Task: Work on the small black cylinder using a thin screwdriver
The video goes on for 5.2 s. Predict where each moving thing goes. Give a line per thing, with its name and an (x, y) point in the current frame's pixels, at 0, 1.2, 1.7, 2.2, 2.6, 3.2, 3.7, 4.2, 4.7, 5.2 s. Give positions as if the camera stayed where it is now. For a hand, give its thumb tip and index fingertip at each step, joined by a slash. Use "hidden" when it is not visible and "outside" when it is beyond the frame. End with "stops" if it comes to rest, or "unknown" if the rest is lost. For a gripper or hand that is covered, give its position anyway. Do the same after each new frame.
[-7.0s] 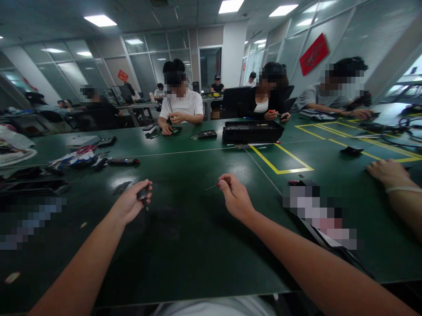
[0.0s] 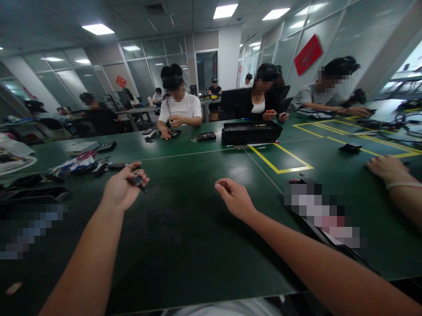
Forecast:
small black cylinder: (136, 181) (189, 194) (190, 194) (190, 193) (195, 197) (195, 197) (195, 196) (196, 196) (189, 188) (200, 193)
left hand: (138, 175)/(140, 165) (192, 199)/(194, 187) (194, 199)/(197, 187) (194, 198)/(197, 187) (198, 201)/(202, 189) (199, 201)/(202, 189) (199, 201)/(202, 189) (200, 202)/(203, 189) (192, 192)/(193, 182) (201, 196)/(204, 188)
right hand: (217, 185)/(215, 186) (214, 190)/(210, 188) (213, 189)/(217, 197) (214, 192)/(211, 191) (217, 189)/(213, 188) (221, 181)/(219, 183) (223, 178)/(221, 182) (221, 183)/(218, 185) (225, 181)/(222, 181) (226, 180)/(222, 181)

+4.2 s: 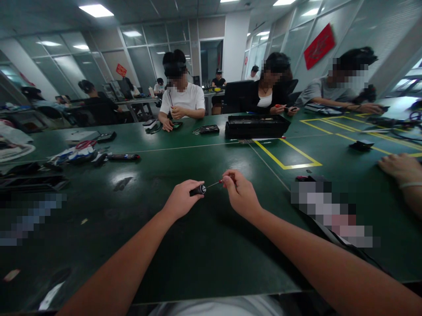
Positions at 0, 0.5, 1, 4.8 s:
small black cylinder: (198, 190) (191, 181) (202, 186) hidden
left hand: (202, 195)/(205, 183) (193, 186)/(195, 175) (203, 190)/(206, 182) unknown

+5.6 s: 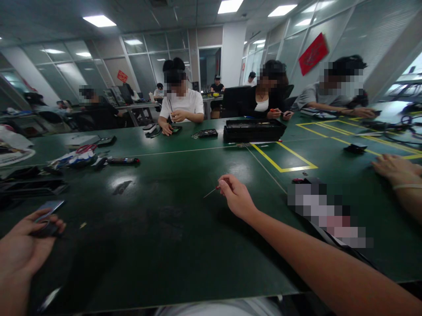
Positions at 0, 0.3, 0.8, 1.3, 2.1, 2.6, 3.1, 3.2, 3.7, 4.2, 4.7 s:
small black cylinder: (46, 230) (105, 206) (174, 185) (191, 190) (190, 189) (190, 189) (190, 189) (189, 189) (191, 192) (191, 191) (193, 189)
thin screwdriver: (216, 189) (215, 185) (217, 194) (212, 193) (210, 184) (211, 183) (209, 186) (209, 186) (212, 187) (211, 187) (219, 181)
left hand: (55, 222)/(56, 212) (109, 198)/(109, 190) (179, 190)/(179, 178) (194, 196)/(196, 181) (193, 192)/(197, 181) stops
right hand: (220, 181)/(218, 184) (220, 180)/(218, 181) (218, 178)/(220, 186) (211, 181)/(214, 188) (215, 182)/(213, 181) (215, 179)/(213, 182) (211, 182)/(218, 195) (211, 183)/(215, 192) (217, 180)/(212, 185) (216, 183)/(213, 183) (226, 171)/(224, 176)

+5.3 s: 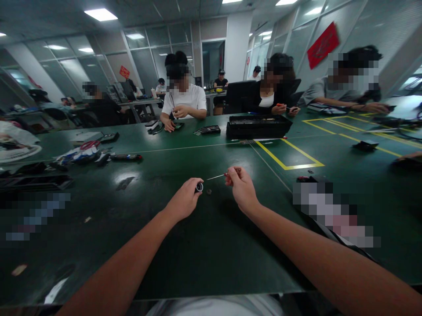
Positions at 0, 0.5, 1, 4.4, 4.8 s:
small black cylinder: (198, 187) (205, 190) (204, 186) (57, 213) (144, 179)
left hand: (200, 192)/(204, 183) (211, 193)/(209, 186) (208, 186)/(210, 188) (71, 205)/(67, 196) (147, 177)/(149, 167)
right hand: (229, 168)/(228, 171) (230, 168)/(227, 171) (229, 168)/(226, 171) (223, 172)/(221, 177) (224, 171)/(222, 176)

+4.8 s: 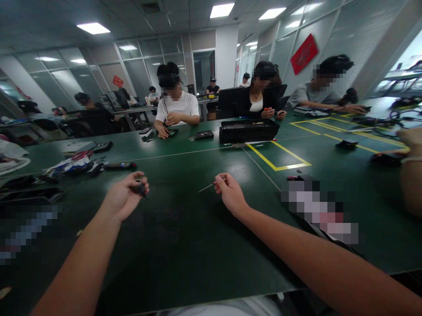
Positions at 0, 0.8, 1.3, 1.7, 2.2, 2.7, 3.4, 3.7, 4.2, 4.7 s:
small black cylinder: (138, 188) (184, 188) (185, 186) (185, 187) (187, 189) (188, 190) (188, 189) (189, 190) (192, 192) (189, 188)
thin screwdriver: (212, 184) (206, 182) (204, 182) (204, 184) (206, 186) (207, 185) (207, 186) (208, 185) (216, 182) (217, 174)
left hand: (141, 185)/(143, 175) (186, 191)/(188, 181) (188, 190)/(188, 179) (189, 191)/(190, 179) (190, 192)/(193, 181) (192, 194)/(194, 183) (192, 193)/(194, 182) (193, 194)/(196, 183) (195, 195)/(199, 184) (192, 192)/(193, 182)
right hand: (216, 176)/(215, 180) (213, 180)/(211, 175) (210, 184)/(210, 182) (208, 183)/(211, 187) (209, 181)/(218, 196) (208, 184)/(210, 184) (212, 184)/(209, 182) (214, 182)/(211, 180) (222, 172)/(220, 178) (220, 174)/(219, 171)

